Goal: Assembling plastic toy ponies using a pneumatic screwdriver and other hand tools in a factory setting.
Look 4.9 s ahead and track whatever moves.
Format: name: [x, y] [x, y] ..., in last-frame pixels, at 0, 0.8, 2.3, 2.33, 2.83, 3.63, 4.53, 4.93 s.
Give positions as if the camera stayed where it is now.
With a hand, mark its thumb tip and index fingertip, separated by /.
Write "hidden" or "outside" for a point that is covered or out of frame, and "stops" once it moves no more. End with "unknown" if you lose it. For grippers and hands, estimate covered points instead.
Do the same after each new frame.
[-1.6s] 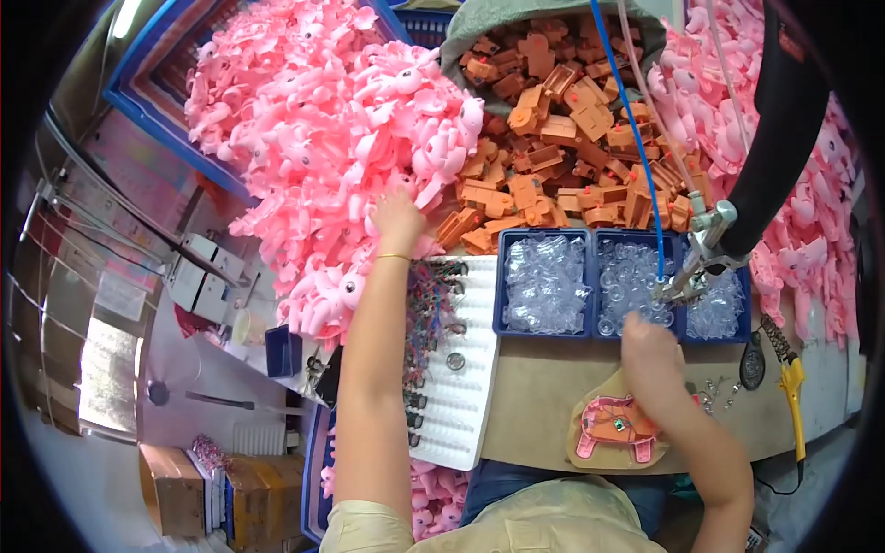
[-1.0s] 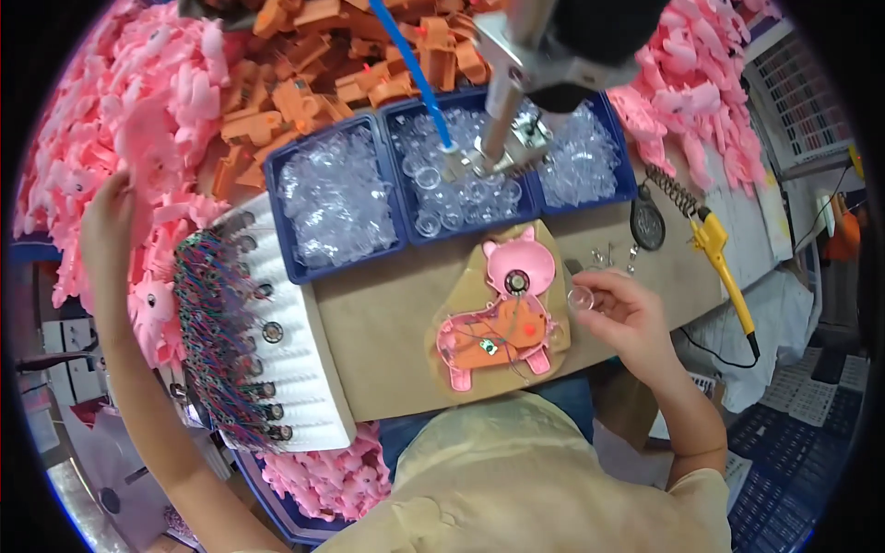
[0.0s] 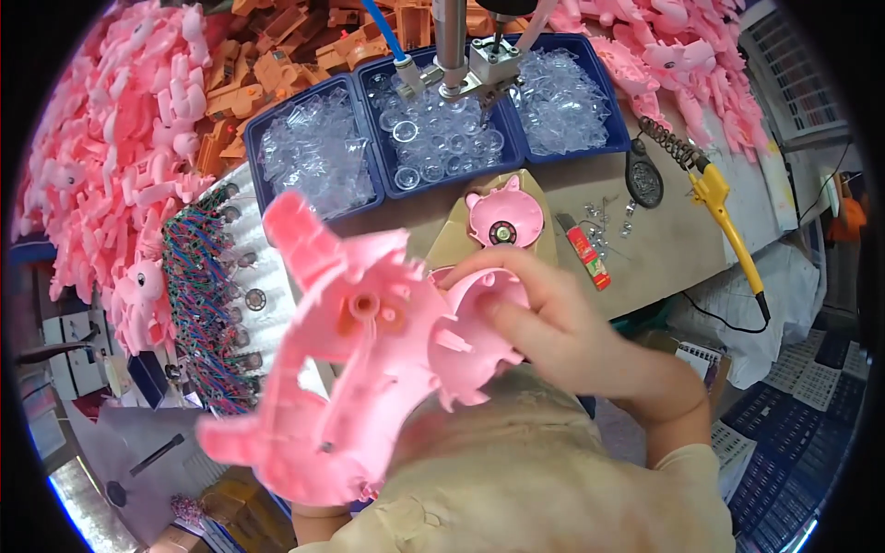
pink pony shell half: [371, 346] [361, 288] [451, 288] [451, 285] [558, 305] [508, 271] [471, 264] [473, 265]
left hand: [439, 420]/[407, 315] [358, 316]/[359, 285] [475, 329]/[458, 299] [474, 329]/[457, 297] [494, 320]/[521, 281] [472, 354]/[482, 309] [480, 347]/[482, 315] [478, 352]/[485, 318]
right hand: [487, 309]/[457, 261] [513, 367]/[508, 356] [490, 329]/[491, 312] [492, 327]/[493, 309] [530, 318]/[484, 252] [510, 296]/[488, 270] [523, 334]/[515, 309] [523, 348]/[515, 325]

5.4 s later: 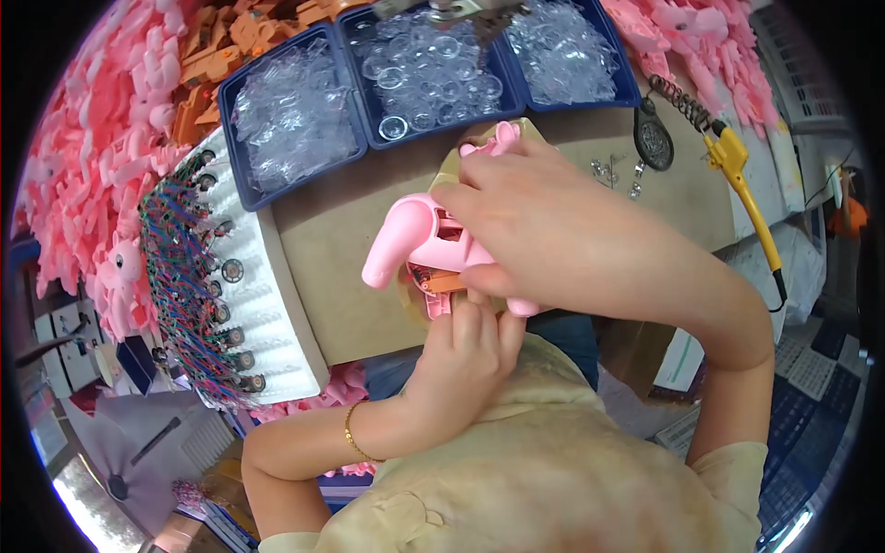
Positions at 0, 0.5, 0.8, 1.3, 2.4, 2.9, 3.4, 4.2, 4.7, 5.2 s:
pink pony shell half: [449, 238] [520, 219] [502, 227] [490, 233] [480, 249] [490, 244] [486, 245] [478, 241] [508, 230] [500, 232]
left hand: [479, 335]/[486, 305] [495, 311]/[514, 270] [499, 316]/[510, 285] [499, 313]/[506, 275] [502, 314]/[504, 285] [489, 341]/[498, 312] [433, 338]/[437, 309] [447, 279]/[434, 231] [485, 301]/[507, 222] [482, 292]/[498, 221]
right hand: [470, 262]/[459, 217] [512, 272]/[492, 170] [491, 263]/[474, 176] [500, 296]/[454, 216] [521, 291]/[445, 220] [538, 288]/[465, 214] [542, 289]/[462, 219] [532, 287]/[462, 220] [557, 293]/[548, 301] [557, 273]/[559, 247]

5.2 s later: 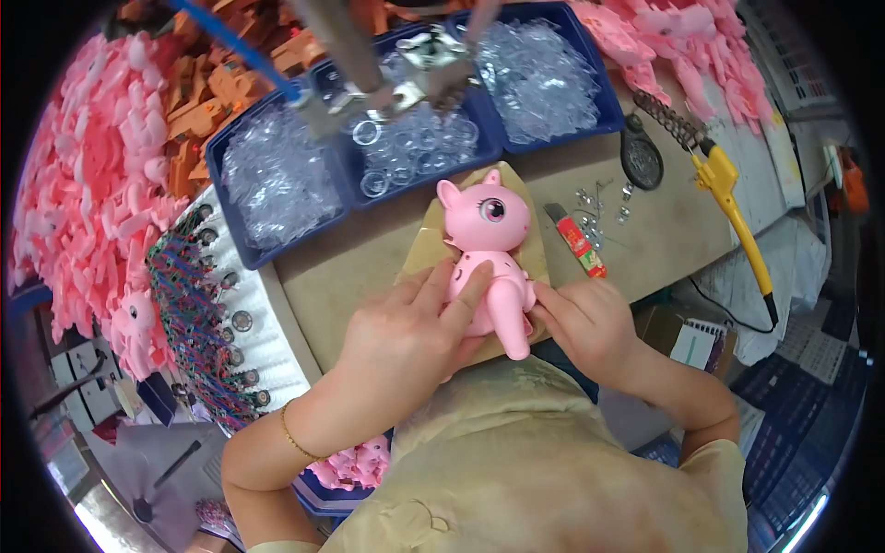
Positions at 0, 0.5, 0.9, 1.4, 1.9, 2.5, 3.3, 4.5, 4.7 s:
left hand: [473, 334]/[483, 269] [493, 322]/[496, 265] [489, 321]/[496, 263] [480, 333]/[487, 262] [444, 341]/[474, 259] [442, 330]/[468, 248] [455, 324]/[470, 254] [506, 328]/[495, 266] [493, 333]/[496, 272]
right hand: [544, 310]/[544, 287] [456, 185]/[470, 183] [468, 179]/[477, 178] [555, 272]/[556, 254] [474, 359]/[469, 384] [525, 280]/[521, 266] [540, 246]/[531, 238] [483, 178]/[491, 178] [484, 178]/[491, 179]

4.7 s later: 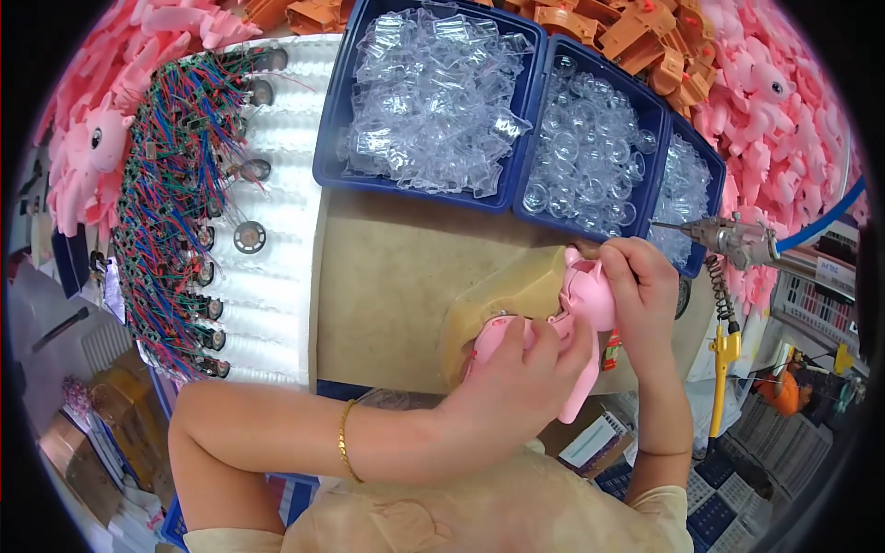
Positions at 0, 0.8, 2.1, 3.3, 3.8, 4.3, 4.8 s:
pink pony shell half: [570, 325] [541, 339] [562, 335] [574, 326] [579, 326] [573, 334] [573, 334]
pneumatic screwdriver: [816, 260] [816, 260] [816, 260] [816, 260] [851, 342] [824, 346] [810, 350]
left hand: [533, 385]/[570, 337] [481, 376]/[488, 332] [536, 385]/[572, 342] [551, 360]/[581, 317] [568, 348]/[601, 294] [562, 349]/[592, 294] [561, 349]/[593, 295]
right hand: [605, 252]/[602, 253] [542, 398]/[544, 329] [586, 242]/[591, 260] [841, 333]/[838, 305] unknown

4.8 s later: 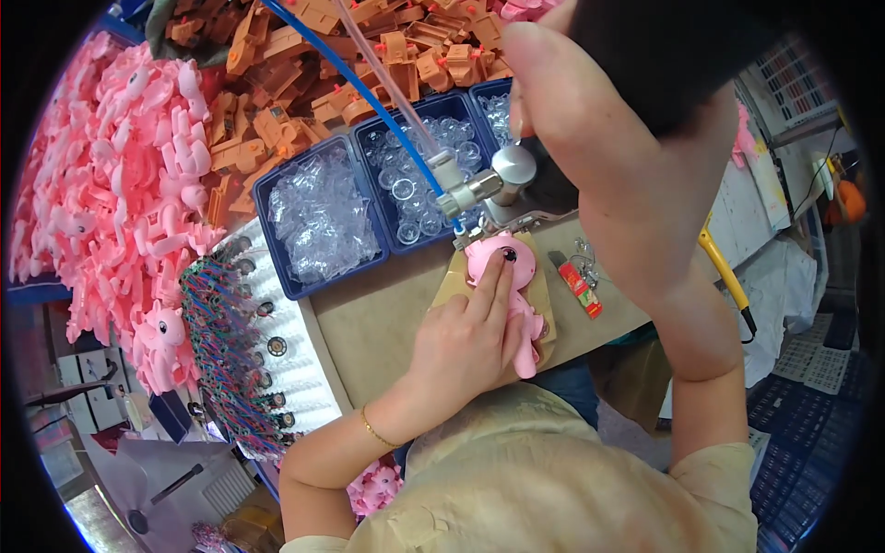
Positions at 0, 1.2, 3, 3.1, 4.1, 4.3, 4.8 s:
pink pony shell half: [512, 304] [510, 306] [494, 312] stops
pneumatic screwdriver: [560, 152] [709, 257] [683, 196] [656, 185] [554, 370] [559, 388] [493, 410]
left hand: [512, 321]/[502, 267] [498, 317]/[499, 263] [417, 301]/[413, 291] [347, 215]/[347, 207] [455, 414]/[450, 404] [472, 425]/[467, 419] [503, 416]/[495, 417]

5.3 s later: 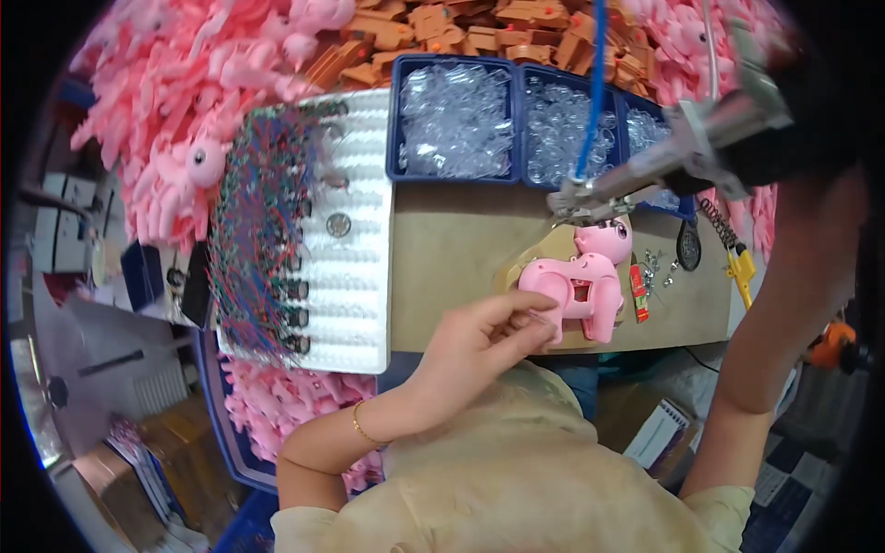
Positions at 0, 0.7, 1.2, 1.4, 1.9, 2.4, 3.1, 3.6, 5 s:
pink pony shell half: [581, 281] [570, 276] [572, 271] [569, 271] [558, 268] [528, 279] [510, 301] [510, 304] [527, 338]
pink pony half with orange gearbox: hidden hidden hidden hidden [589, 287] [493, 262] [466, 286] [467, 284] [546, 380]
clear round plastic dome: hidden hidden hidden hidden hidden [477, 259] [445, 302] [442, 297] [521, 391]
small clear plastic connector: [520, 322] [563, 294] hidden hidden hidden hidden hidden hidden hidden
small clear plastic connector: hidden hidden hidden hidden [635, 163] [566, 316] [534, 351] hidden hidden
left hand: [539, 333]/[549, 305] [547, 315]/[555, 250] [539, 338]/[557, 295] [531, 336]/[552, 290] [562, 318]/[562, 256] [531, 332]/[527, 281] [522, 369]/[503, 311] [543, 370]/[524, 316] [524, 358]/[515, 331]

